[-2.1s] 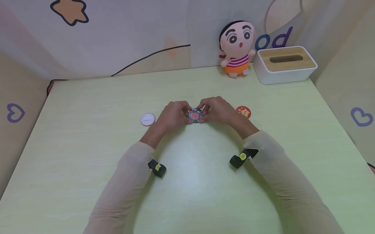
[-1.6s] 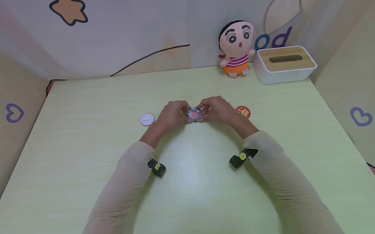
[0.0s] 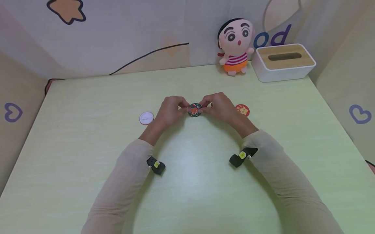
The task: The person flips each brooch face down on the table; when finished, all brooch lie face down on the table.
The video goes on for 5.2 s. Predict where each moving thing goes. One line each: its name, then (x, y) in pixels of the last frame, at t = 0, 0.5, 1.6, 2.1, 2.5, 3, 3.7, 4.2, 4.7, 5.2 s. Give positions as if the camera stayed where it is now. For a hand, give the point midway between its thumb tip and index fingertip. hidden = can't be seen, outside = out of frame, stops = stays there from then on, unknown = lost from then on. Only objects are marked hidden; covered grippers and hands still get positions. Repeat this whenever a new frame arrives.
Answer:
left hand: (191, 109) (192, 109) (192, 112) (191, 114) (191, 115) (192, 115) (191, 114) (191, 114) (196, 122) (197, 120)
right hand: (200, 110) (201, 108) (200, 114) (200, 115) (199, 114) (199, 115) (198, 114) (198, 114) (204, 113) (210, 111)

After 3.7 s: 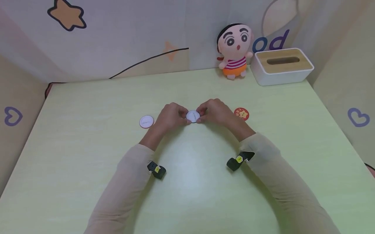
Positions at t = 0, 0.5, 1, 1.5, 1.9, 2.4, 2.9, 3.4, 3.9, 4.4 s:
left hand: (191, 117) (191, 118) (196, 125) (197, 123) (202, 120) (215, 117) stops
right hand: (198, 117) (198, 117) (204, 117) (209, 114) (220, 113) stops

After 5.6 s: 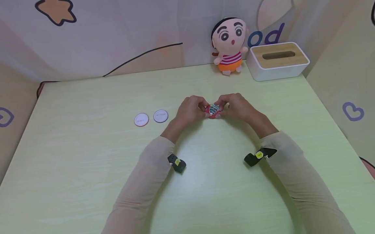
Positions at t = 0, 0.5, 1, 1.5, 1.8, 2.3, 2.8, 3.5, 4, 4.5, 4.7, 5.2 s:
right hand: (216, 112) (217, 110) (217, 108) (218, 107) (219, 105) (220, 105) (220, 107) (219, 112) stops

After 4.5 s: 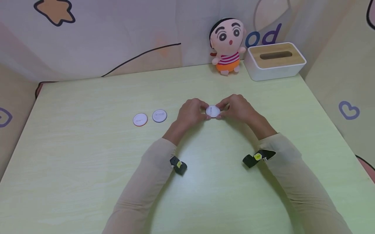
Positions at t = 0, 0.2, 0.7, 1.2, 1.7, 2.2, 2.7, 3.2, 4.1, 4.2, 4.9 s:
left hand: (210, 113) (210, 113) (210, 113) (214, 113) (225, 112) (227, 112) (231, 113) (232, 113) (233, 111) (233, 110) (231, 108)
right hand: (217, 113) (217, 113) (217, 112) (219, 108) (230, 106) (236, 108) (236, 110) (236, 110) (238, 109) stops

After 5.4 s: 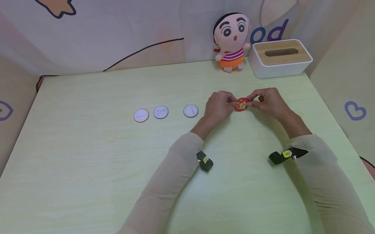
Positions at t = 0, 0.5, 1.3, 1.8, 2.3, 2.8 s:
left hand: (235, 103) (236, 103) (238, 109) (239, 111) (239, 110) (239, 108)

